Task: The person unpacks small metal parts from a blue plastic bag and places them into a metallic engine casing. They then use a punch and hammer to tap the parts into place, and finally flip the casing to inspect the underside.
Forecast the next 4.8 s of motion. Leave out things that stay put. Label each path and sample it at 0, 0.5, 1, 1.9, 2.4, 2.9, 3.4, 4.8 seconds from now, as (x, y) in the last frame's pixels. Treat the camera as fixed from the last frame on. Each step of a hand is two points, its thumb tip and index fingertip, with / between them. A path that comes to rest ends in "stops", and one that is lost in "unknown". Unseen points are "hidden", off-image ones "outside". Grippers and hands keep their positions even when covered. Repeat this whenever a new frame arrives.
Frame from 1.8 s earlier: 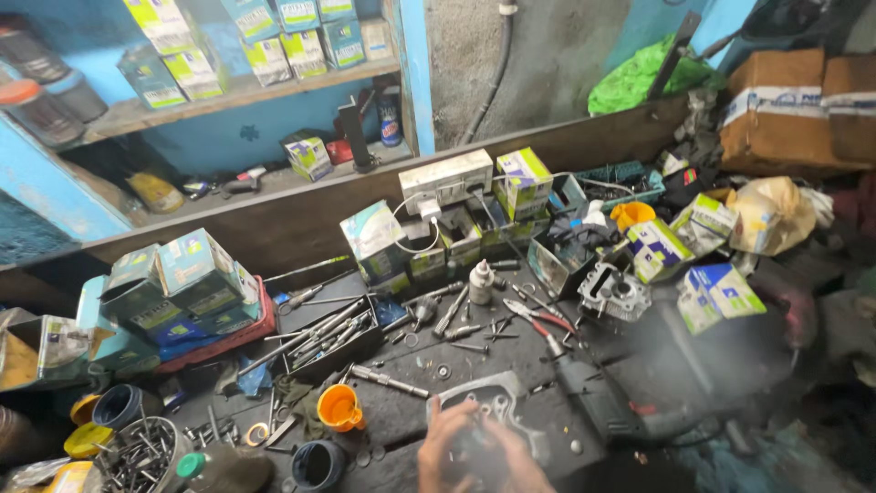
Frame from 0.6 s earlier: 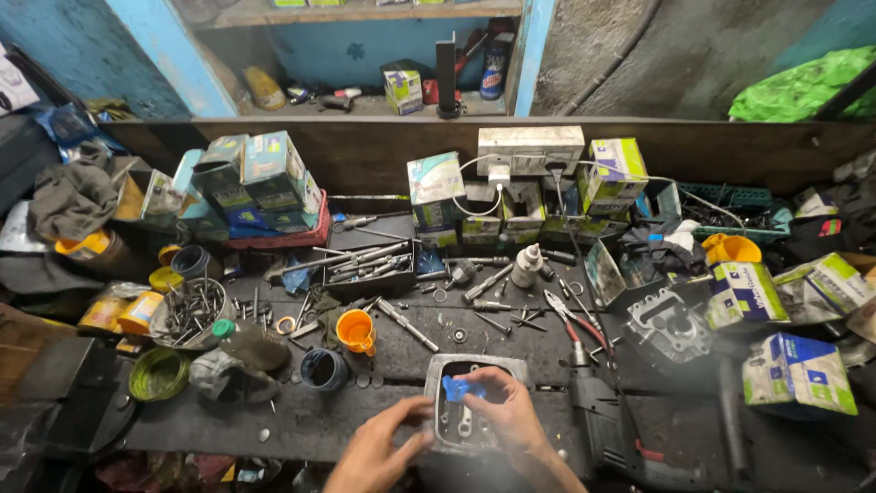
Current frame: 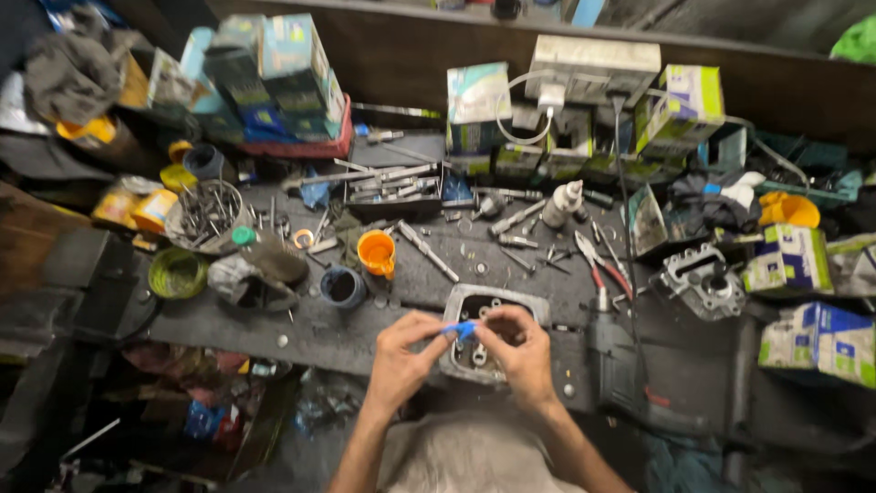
small blue plastic bag: (460, 330) (459, 337) (457, 342) (448, 346) (433, 346) (452, 341) (476, 344) (472, 362)
left hand: (450, 338)/(449, 326) (449, 346)/(445, 337) (446, 339)/(452, 322) (444, 359)/(439, 342) (429, 352)/(429, 339) (446, 348)/(440, 335) (466, 349)/(463, 336) (464, 383)/(464, 358)
right hand: (480, 331)/(485, 320) (471, 345)/(475, 328) (457, 356)/(465, 352) (459, 349)/(465, 333) (450, 351)/(458, 340) (476, 342)/(491, 335) (502, 341)/(518, 337) unknown

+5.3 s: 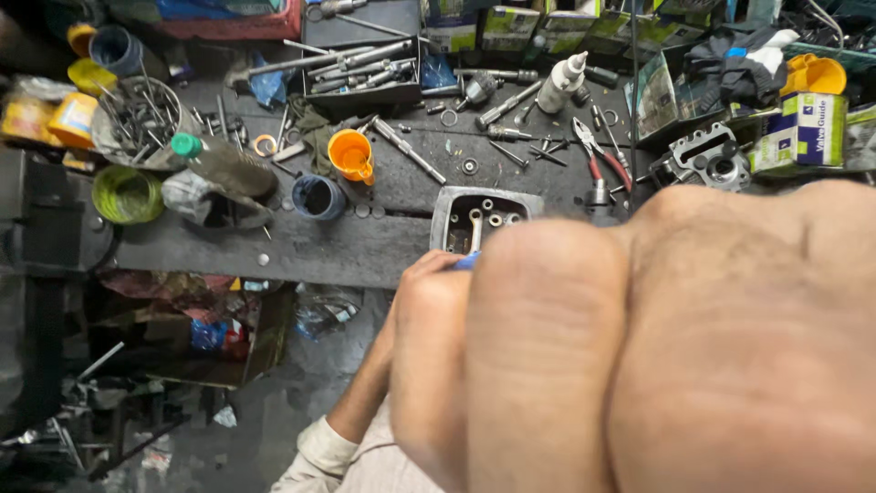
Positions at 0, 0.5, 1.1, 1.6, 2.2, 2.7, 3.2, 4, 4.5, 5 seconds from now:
small blue plastic bag: (467, 260) (460, 259) (418, 263) (368, 283) (350, 300) (358, 275) (382, 250) (356, 251) (367, 259) (366, 261)
dark-handled knife: (290, 151) (290, 151) (290, 151) (290, 151) (341, 82) (504, 146) (432, 135) (389, 262) (391, 270) (384, 280)
olive green rag: (313, 131) (313, 131) (313, 131) (313, 131) (308, 117) (496, 132) stops
left hand: (467, 285)/(471, 265) (458, 276)/(460, 256) (411, 271)/(409, 253) (362, 290)/(356, 276) (346, 305)/(341, 293) (351, 282)/(347, 268) (370, 254)/(365, 241) (353, 253)/(349, 242) (363, 257)/(359, 248) (360, 267)/(357, 258)

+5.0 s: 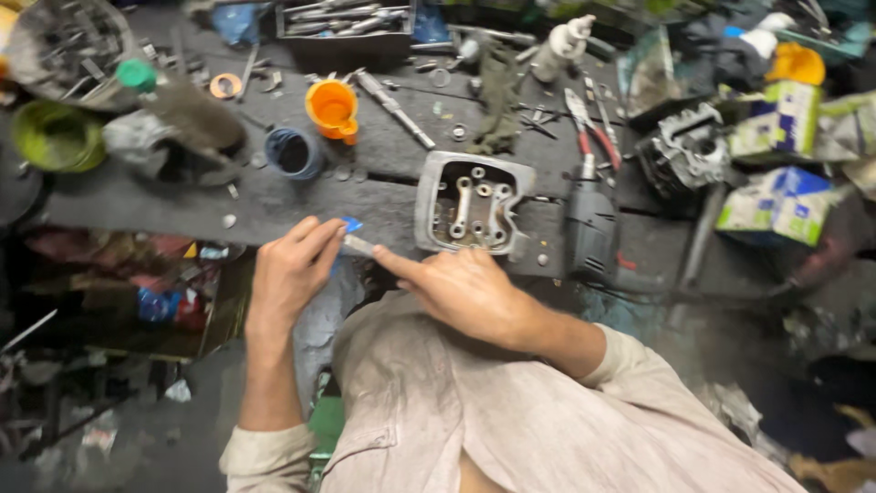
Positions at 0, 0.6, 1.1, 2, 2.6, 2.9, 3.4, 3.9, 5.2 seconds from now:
small blue plastic bag: (349, 227) (371, 220) (426, 239) (362, 254) (320, 237) (358, 220) (453, 221) (452, 214) (348, 296)
dark-handled knife: (368, 249) (388, 244) (393, 235) (382, 60) hidden hidden hidden hidden hidden
left hand: (342, 234)/(339, 224) (364, 225)/(361, 216) (406, 239)/(409, 226) (352, 238)/(352, 231) (304, 234)/(311, 224) (373, 228)/(350, 188) (445, 247)/(451, 235) (437, 230)/(450, 201) (386, 207)/(389, 200)
right hand: (410, 289)/(380, 247) (431, 290)/(399, 242) (433, 282)/(419, 259) (399, 89)/(391, 56) (330, 239)/(321, 211) (395, 212)/(378, 201) (498, 214)/(480, 198) (503, 203)/(482, 199) (547, 183)/(507, 153)

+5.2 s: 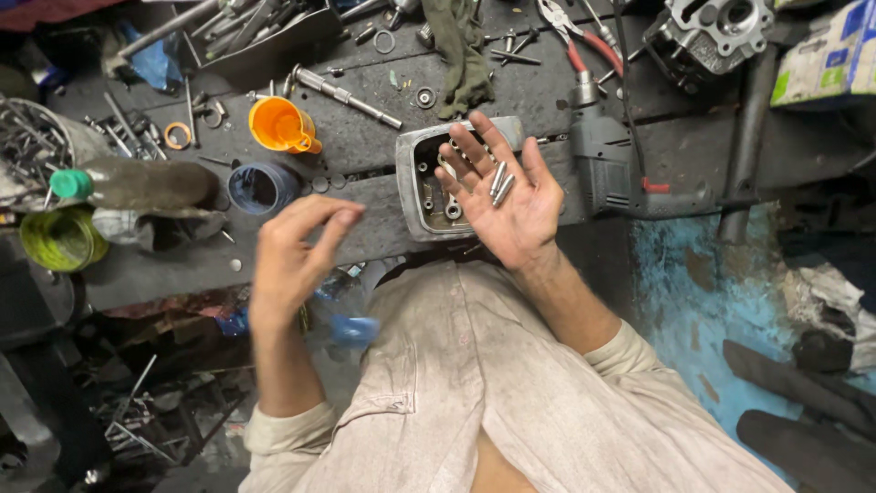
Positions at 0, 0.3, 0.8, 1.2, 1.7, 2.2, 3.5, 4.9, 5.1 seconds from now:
small metal valve guide: (504, 190) (491, 193) hidden hidden hidden hidden (498, 191) (461, 212) (460, 207)
small metal valve guide: (497, 177) (481, 186) (481, 192) (409, 230) (362, 242) (393, 211) (418, 225) (434, 216) (441, 194)
thin steel engine valve: (513, 48) (513, 48) (513, 48) (513, 48) (507, 64) (449, 210) hidden hidden hidden
left hand: (362, 226)/(364, 216) (487, 210)/(472, 192) (480, 201)/(471, 189) (406, 232)/(403, 220) (356, 245)/(366, 234) (410, 199)/(403, 209) (439, 224)/(440, 224) (444, 212)/(454, 185) (432, 203)/(439, 173)
right hand: (532, 137)/(476, 118) (487, 148)/(462, 142) (490, 147)/(477, 144) (522, 45)/(522, 38) (504, 82)/(507, 64) (456, 213)/(449, 194) (511, 199)/(501, 180) (451, 222)/(454, 214) (446, 221)/(446, 217)

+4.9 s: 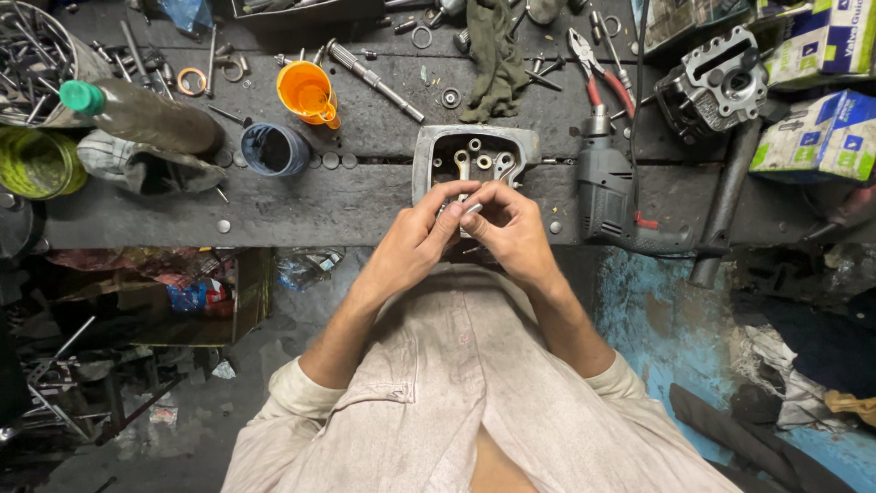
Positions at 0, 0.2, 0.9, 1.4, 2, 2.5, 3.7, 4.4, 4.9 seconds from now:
small metal valve guide: (472, 210) (472, 204) (495, 213) (577, 216) (553, 200) (458, 170) (460, 167) (429, 165) (425, 173)
small metal valve guide: (445, 208) (455, 189) (487, 129) (508, 90) (507, 77) stops
thin steel engine valve: hidden hidden (472, 234) (573, 231) (559, 223) (486, 205) (485, 196) (467, 187) (461, 192)
left hand: (460, 204)/(471, 182) (448, 195)/(457, 169) (460, 175)/(467, 157) (518, 95)/(529, 72) (536, 193)/(541, 179) (449, 171)/(464, 162) (465, 173)/(472, 158) (429, 169)/(434, 155) (424, 177)/(432, 161)
right hand: (461, 217)/(464, 210) (457, 215)/(455, 212) (482, 225)/(480, 221) (587, 221)/(560, 219) (561, 241)/(556, 207) (512, 231)/(497, 227) (475, 212)/(477, 213) (510, 204)/(497, 214) (505, 200)/(497, 216)

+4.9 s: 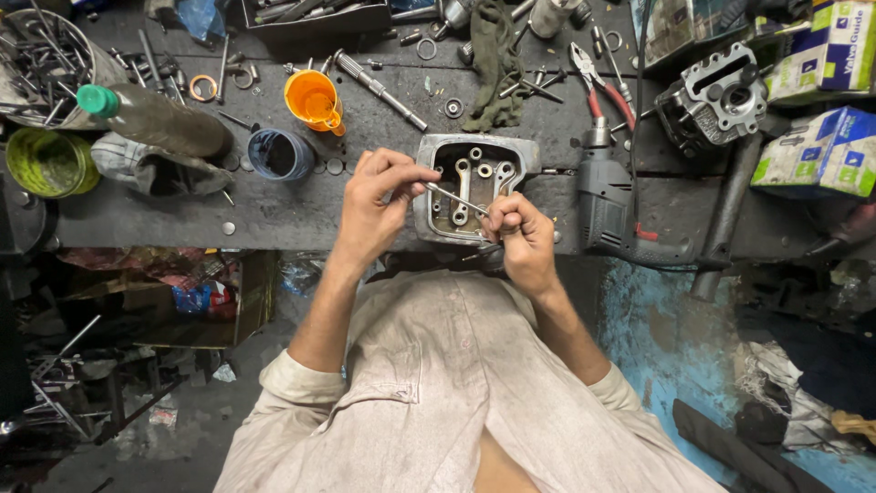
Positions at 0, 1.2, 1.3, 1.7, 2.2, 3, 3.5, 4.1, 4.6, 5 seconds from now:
small metal valve guide: (426, 182) (444, 206) (430, 194) (419, 182) (444, 171) (444, 209) (454, 202) (455, 202) (447, 233) (414, 155)
thin steel engine valve: (461, 201) (452, 212) (449, 210) (444, 205) (462, 195) (454, 222) (463, 214) (477, 210) (481, 214) (480, 152)
left hand: (425, 186)/(432, 170) (441, 206)/(448, 198) (434, 196)/(434, 192) (423, 188)/(431, 190) (420, 189)/(431, 181) (442, 199)/(446, 195) (445, 198)/(455, 195) (448, 203)/(457, 192) (473, 263)/(454, 209) (396, 172)/(409, 156)
right hand: (504, 209)/(496, 226) (466, 232)/(463, 235) (464, 231)/(463, 236) (464, 231)/(462, 238) (475, 218)/(468, 226) (461, 235)/(457, 240) (465, 227)/(463, 235) (460, 214)/(490, 203) (456, 208)/(471, 203) (493, 187)/(487, 185)

